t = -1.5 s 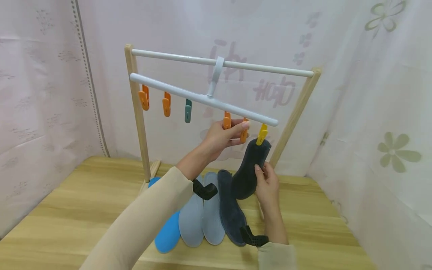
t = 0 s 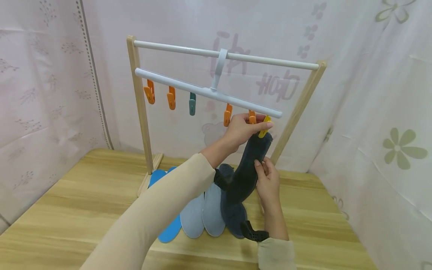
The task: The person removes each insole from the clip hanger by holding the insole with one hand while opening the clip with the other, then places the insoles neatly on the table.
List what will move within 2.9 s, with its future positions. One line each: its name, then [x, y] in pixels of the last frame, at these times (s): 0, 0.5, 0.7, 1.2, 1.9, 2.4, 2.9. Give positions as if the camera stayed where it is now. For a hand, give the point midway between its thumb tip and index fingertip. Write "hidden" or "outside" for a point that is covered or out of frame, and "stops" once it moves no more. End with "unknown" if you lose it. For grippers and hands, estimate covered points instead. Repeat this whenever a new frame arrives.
dark navy insole: [248, 168] [249, 169] [250, 170] [255, 173] [260, 180] [255, 190] [249, 198]
right hand: [262, 159] [263, 158] [263, 158] [268, 159] [272, 165] [266, 171] [259, 177]

